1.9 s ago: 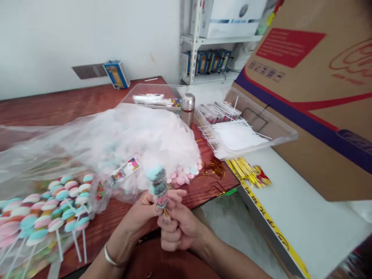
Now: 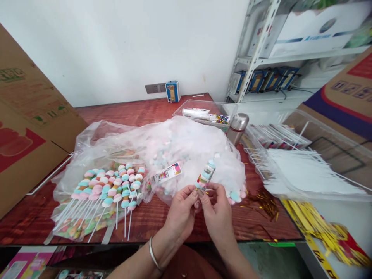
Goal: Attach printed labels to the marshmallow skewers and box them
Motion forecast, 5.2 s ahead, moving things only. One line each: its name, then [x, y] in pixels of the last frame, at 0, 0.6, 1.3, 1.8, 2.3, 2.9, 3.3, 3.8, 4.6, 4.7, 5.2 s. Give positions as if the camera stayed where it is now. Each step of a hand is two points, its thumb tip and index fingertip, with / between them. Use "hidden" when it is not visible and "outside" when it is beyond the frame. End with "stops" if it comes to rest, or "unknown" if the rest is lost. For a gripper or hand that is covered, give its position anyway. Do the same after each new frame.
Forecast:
marshmallow skewer in printed wrapper: [205, 176] [202, 177] [199, 205] [84, 244] hidden hidden hidden hidden hidden hidden hidden
clear printed label sleeve: [166, 174] [166, 174] [166, 174] [166, 174] [165, 177] [181, 160] [174, 167] [174, 168] [169, 171] stops
left hand: [200, 189]/[199, 196] [196, 189]/[199, 191] [187, 219]/[206, 227] [102, 247]/[112, 222] [126, 264]/[136, 241] [177, 160]/[180, 160] [168, 157]/[171, 165] [171, 165]/[171, 171] [171, 166]/[174, 170] [169, 166]/[171, 169] [163, 164]/[165, 167]
right hand: [203, 190]/[203, 189] [200, 194]/[200, 201] [203, 209]/[207, 218] [154, 203]/[155, 210] [176, 166]/[176, 171] [192, 159]/[191, 158] [184, 162]/[192, 173] [180, 164]/[183, 168] [180, 168]/[191, 182] [183, 165]/[194, 181] [182, 166]/[182, 168]

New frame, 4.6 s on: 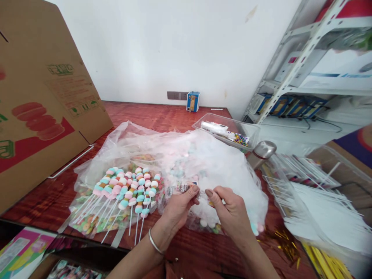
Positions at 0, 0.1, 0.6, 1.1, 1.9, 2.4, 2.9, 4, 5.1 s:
clear printed label sleeve: [195, 190] [195, 190] [193, 189] [191, 189] [196, 197] [196, 197] [185, 189] [114, 196] [152, 185]
pastel marshmallow skewer: hidden hidden hidden hidden hidden hidden hidden [147, 177] [185, 208]
left hand: [198, 186]/[197, 188] [195, 185]/[194, 186] [188, 180]/[188, 183] [188, 180]/[188, 183] [197, 189]/[196, 193] [200, 191]/[199, 197] [188, 184]/[188, 186] [104, 192]/[102, 194] [155, 182]/[152, 184]
right hand: [207, 190]/[216, 207] [211, 188]/[220, 206] [212, 190]/[208, 190] [205, 197]/[206, 181] [214, 199]/[204, 194] [211, 201]/[206, 204] [203, 188]/[201, 193] [160, 195]/[163, 203] [209, 231]/[213, 244]

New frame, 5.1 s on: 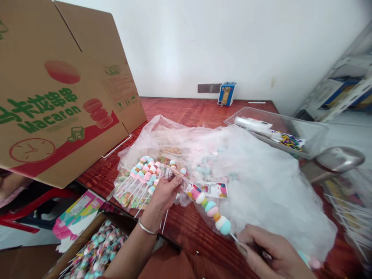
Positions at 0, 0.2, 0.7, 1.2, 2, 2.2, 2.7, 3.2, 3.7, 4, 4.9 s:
clear printed label sleeve: [179, 178] [184, 179] [191, 180] [194, 177] [198, 171] [207, 176] [204, 176] [207, 173] [203, 175] [207, 179] [209, 174]
pastel marshmallow skewer: [212, 209] [211, 208] [210, 207] [209, 205] [215, 200] [217, 200] [216, 201] [220, 199] [219, 198] [222, 201] [219, 199]
left hand: [183, 176]/[179, 177] [186, 175]/[184, 176] [196, 172]/[194, 171] [197, 171]/[199, 172] [204, 172]/[208, 179] [210, 178]/[215, 188] [210, 174]/[211, 178] [212, 175]/[217, 182] [209, 171]/[212, 173] [213, 173]/[215, 180] [213, 174]/[220, 179]
right hand: [240, 243]/[244, 259] [237, 242]/[240, 259] [230, 238]/[229, 246] [226, 231]/[218, 244] [232, 221]/[222, 230] [227, 228]/[223, 235] [230, 231]/[225, 225] [232, 226]/[228, 228] [238, 221]/[230, 230] [235, 228]/[230, 229] [232, 224]/[227, 224]

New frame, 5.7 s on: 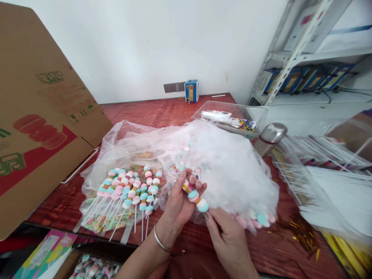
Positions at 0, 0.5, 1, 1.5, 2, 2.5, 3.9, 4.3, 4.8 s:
clear printed label sleeve: [176, 172] [176, 173] [181, 173] [178, 173] [184, 169] [189, 175] [194, 183] [202, 178] [206, 176]
pastel marshmallow skewer: [193, 195] [192, 194] [194, 195] [189, 189] [192, 185] [194, 183] [194, 183] [202, 178] [206, 176]
left hand: [187, 172]/[190, 172] [187, 173]/[189, 171] [191, 175]/[196, 176] [184, 169]/[189, 168] [188, 172]/[194, 169] [189, 172]/[197, 180] [196, 173]/[199, 170] [216, 191]/[219, 189] [214, 200]/[213, 211]
right hand: [206, 214]/[203, 223] [207, 213]/[205, 216] [206, 213]/[207, 227] [205, 209]/[195, 215] [209, 214]/[201, 208] [210, 209]/[204, 208] [211, 209]/[209, 220] [214, 204]/[207, 206] [216, 208]/[215, 221]

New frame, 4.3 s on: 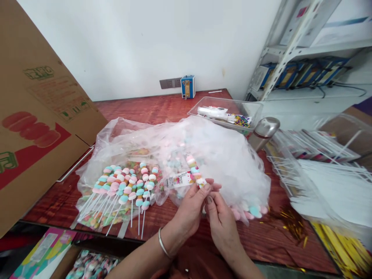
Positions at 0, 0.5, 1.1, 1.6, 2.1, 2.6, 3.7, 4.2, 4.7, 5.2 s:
clear printed label sleeve: [196, 173] [200, 170] [195, 173] [197, 174] [195, 174] [192, 178] [197, 175] [198, 177] [223, 199] [227, 206]
pastel marshmallow skewer: [196, 173] [200, 170] [195, 173] [197, 174] [195, 174] [192, 178] [197, 177] [198, 178] [224, 202] [227, 207]
left hand: [208, 185]/[212, 183] [207, 193]/[206, 204] [204, 190]/[205, 194] [205, 189]/[204, 193] [205, 191]/[205, 199] [204, 192]/[205, 195] [205, 194]/[205, 200] [207, 197]/[205, 204] [236, 235]/[230, 237] [225, 223]/[225, 228]
right hand: [207, 197]/[201, 199] [209, 201]/[209, 213] [212, 196]/[208, 206] [206, 199]/[202, 209] [206, 200]/[204, 209] [204, 202]/[204, 213] [212, 197]/[212, 193] [209, 200]/[205, 193] [242, 241]/[234, 262] [286, 234]/[282, 236]

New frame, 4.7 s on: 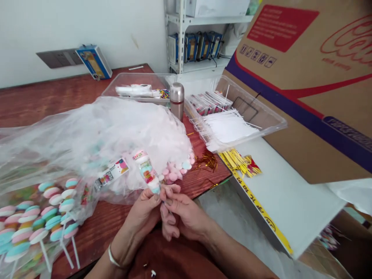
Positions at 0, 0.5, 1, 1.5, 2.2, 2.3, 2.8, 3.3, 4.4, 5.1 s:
clear printed label sleeve: [148, 172] [158, 175] [161, 180] [166, 176] [170, 180] [174, 183] [171, 175] [157, 161] [149, 158] [123, 247]
pastel marshmallow skewer: [149, 174] [158, 177] [160, 181] [164, 178] [169, 181] [173, 184] [170, 176] [157, 163] [149, 160] [124, 244]
gold twist tie: hidden hidden hidden hidden hidden hidden [161, 188] [152, 182] [149, 182] hidden
left hand: [161, 195]/[162, 199] [158, 190]/[161, 195] [139, 191]/[145, 191] [146, 191]/[152, 194] [148, 196]/[153, 197] [152, 198]/[159, 198] [153, 196]/[160, 184] [148, 179]/[149, 178] [147, 180]/[158, 177] [50, 257]/[154, 209]
right hand: [168, 197]/[167, 216] [207, 170]/[206, 173] [208, 172]/[208, 173] [179, 176]/[179, 182] [208, 170]/[210, 174] [208, 167]/[210, 172] [166, 194]/[161, 196] [156, 180]/[158, 177] [151, 182]/[149, 186] [153, 200]/[155, 207]

